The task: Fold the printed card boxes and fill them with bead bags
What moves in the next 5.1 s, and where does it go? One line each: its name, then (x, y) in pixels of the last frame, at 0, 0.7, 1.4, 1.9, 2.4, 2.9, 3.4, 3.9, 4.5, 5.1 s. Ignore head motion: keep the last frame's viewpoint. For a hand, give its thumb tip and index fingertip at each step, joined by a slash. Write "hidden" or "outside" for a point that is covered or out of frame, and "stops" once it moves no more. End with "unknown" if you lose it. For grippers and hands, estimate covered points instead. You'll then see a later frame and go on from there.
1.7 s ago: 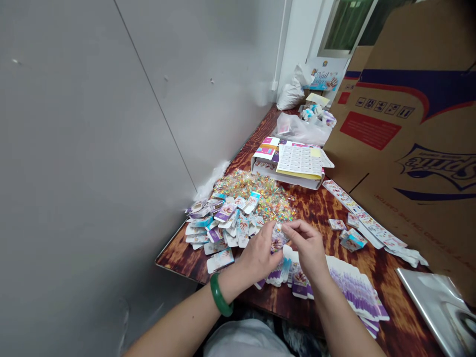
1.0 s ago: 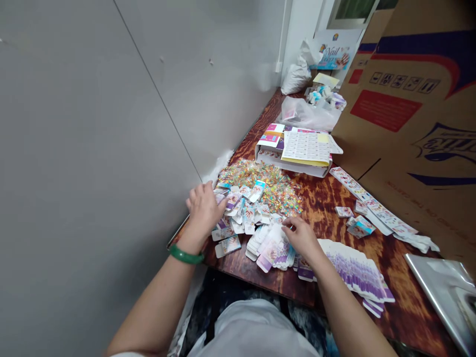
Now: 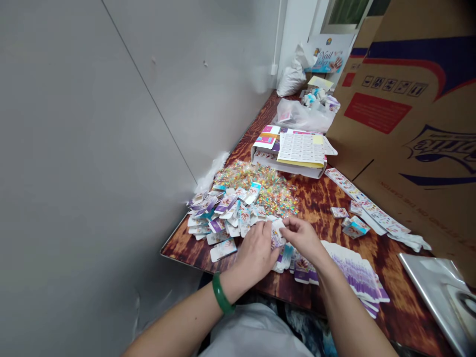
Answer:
purple printed card box: (277, 235) (281, 221) (276, 226) (279, 225) (241, 198) hidden hidden hidden hidden hidden
purple printed card box: hidden hidden hidden hidden (271, 246) (271, 246) (279, 240) (279, 234) (276, 230) (283, 234)
left hand: (277, 248)/(275, 225) (281, 227)/(277, 204) (278, 234)/(277, 213) (278, 236)/(280, 214) (245, 209)/(240, 193) (273, 236)/(263, 221) (282, 256)/(271, 232) (276, 245)/(276, 225) (279, 235)/(277, 219) (285, 228)/(282, 215)
right hand: (279, 230)/(279, 230) (286, 219)/(291, 209) (280, 219)/(280, 212) (284, 214)/(284, 216) (279, 223)/(278, 213) (290, 228)/(282, 225) (288, 227)/(285, 225) (282, 229)/(283, 224) (283, 219)/(285, 219) (291, 220)/(288, 214)

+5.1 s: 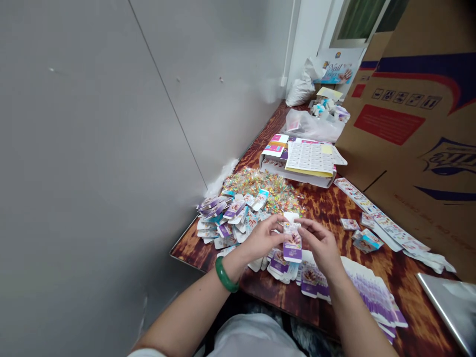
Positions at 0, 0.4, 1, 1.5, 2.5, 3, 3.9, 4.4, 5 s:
purple printed card box: (292, 240) (283, 233) (288, 232) (279, 229) hidden hidden hidden hidden hidden
purple printed card box: hidden hidden hidden (281, 262) (288, 245) (294, 243) (289, 240) (282, 234) (277, 231)
left hand: (293, 237)/(289, 223) (295, 249)/(284, 218) (288, 244)/(289, 224) (276, 234)/(276, 213) (289, 257)/(281, 228) (293, 256)/(292, 232) (291, 234)/(289, 225) (287, 241)/(286, 223) (281, 238)/(281, 219)
right hand: (298, 228)/(295, 223) (292, 228)/(293, 217) (293, 225)/(290, 227) (289, 232)/(283, 219) (292, 234)/(291, 236) (292, 237)/(291, 237) (294, 230)/(295, 225) (288, 229)/(286, 224) (285, 231)/(278, 218)

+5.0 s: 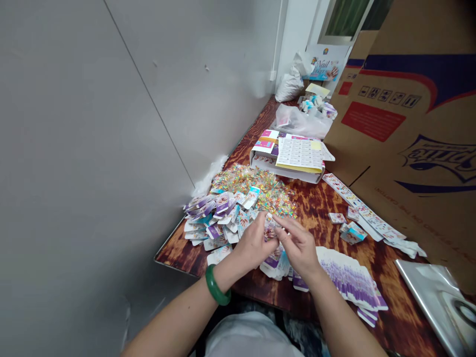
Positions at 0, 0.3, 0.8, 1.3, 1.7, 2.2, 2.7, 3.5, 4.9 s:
purple printed card box: (270, 230) (257, 215) hidden hidden hidden hidden hidden hidden hidden
purple printed card box: hidden (272, 255) (272, 255) (280, 242) (282, 234) (274, 223) (284, 230) (279, 227) (219, 205)
left hand: (274, 236)/(273, 217) (258, 224)/(255, 204) (264, 235)/(255, 217) (280, 254)/(272, 227) (281, 246)/(279, 221) (272, 232)/(269, 225) (281, 231)/(278, 215) (275, 237)/(274, 214) (227, 198)/(215, 182)
right hand: (278, 229)/(271, 217) (274, 233)/(276, 213) (279, 232)/(277, 226) (283, 228)/(281, 225) (286, 227)/(285, 231) (273, 226)/(274, 223) (286, 225)/(286, 213) (281, 223)/(281, 219) (283, 230)/(281, 227)

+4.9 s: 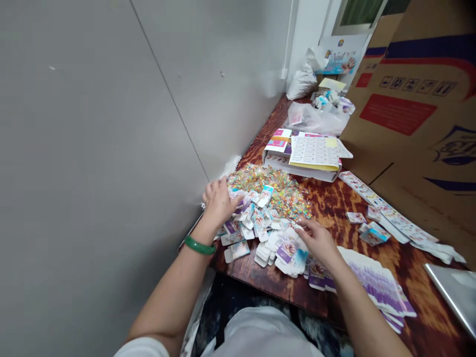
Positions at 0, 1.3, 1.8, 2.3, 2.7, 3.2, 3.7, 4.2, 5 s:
purple printed card box: (286, 249) (299, 227) (297, 224) (297, 233) (294, 223) (292, 229) (288, 225) hidden hidden
left hand: (243, 195)/(231, 181) (296, 238)/(294, 214) (297, 227)/(298, 223) (299, 227)/(298, 219) (298, 239)/(292, 212) (293, 240)/(293, 222) (293, 234)/(291, 217) (262, 207)/(256, 189) (296, 255)/(289, 227)
right hand: (298, 228)/(295, 225) (301, 220)/(302, 225) (301, 219)/(307, 212) (303, 224)/(300, 217) (296, 222)/(298, 212) (298, 219)/(296, 224) (295, 226)/(289, 218) (299, 228)/(300, 227) (295, 233)/(293, 235)

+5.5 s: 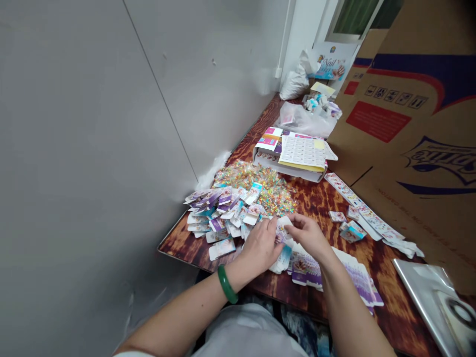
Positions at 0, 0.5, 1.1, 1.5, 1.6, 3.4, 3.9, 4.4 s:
purple printed card box: (283, 229) (277, 217) (280, 228) (278, 228) (281, 220) hidden hidden hidden
long nail sticker strips: (362, 207) (362, 207) (362, 207) (362, 207) (362, 207) (362, 207) (360, 198) (363, 194)
left hand: (283, 243)/(279, 219) (280, 228)/(278, 220) (284, 226)/(280, 214) (287, 239)/(281, 212) (285, 238)/(277, 207) unknown
right hand: (284, 224)/(284, 223) (280, 220)/(283, 221) (287, 220)/(285, 212) (283, 222)/(283, 224) (283, 218)/(285, 207) (378, 221)/(388, 216) (370, 225)/(381, 227) (380, 224)/(378, 219)

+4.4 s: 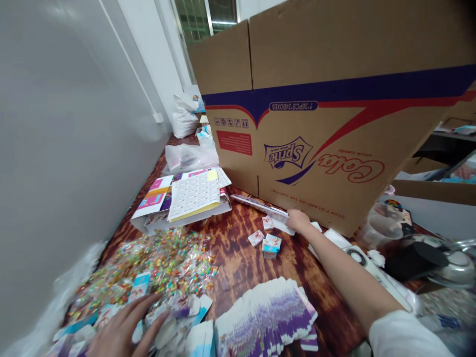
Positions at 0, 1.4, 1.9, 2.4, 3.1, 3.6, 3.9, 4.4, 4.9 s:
long nail sticker strips: (262, 206) (221, 331) outside outside hidden hidden hidden hidden hidden
blue and white card box: (272, 242) (272, 242) (272, 242) (257, 256) (218, 292) (180, 327) (178, 333) (186, 319) (249, 271)
left hand: (163, 317)/(160, 298) (231, 280)/(230, 280) (227, 314)/(223, 314) (222, 305)/(225, 306) outside outside outside outside/(137, 355) (178, 295)/(186, 294)
right hand: (288, 222)/(287, 218) (239, 347)/(242, 330) (256, 300)/(262, 302) (235, 273)/(239, 263) outside outside outside outside/(147, 346) (212, 299)/(225, 289)

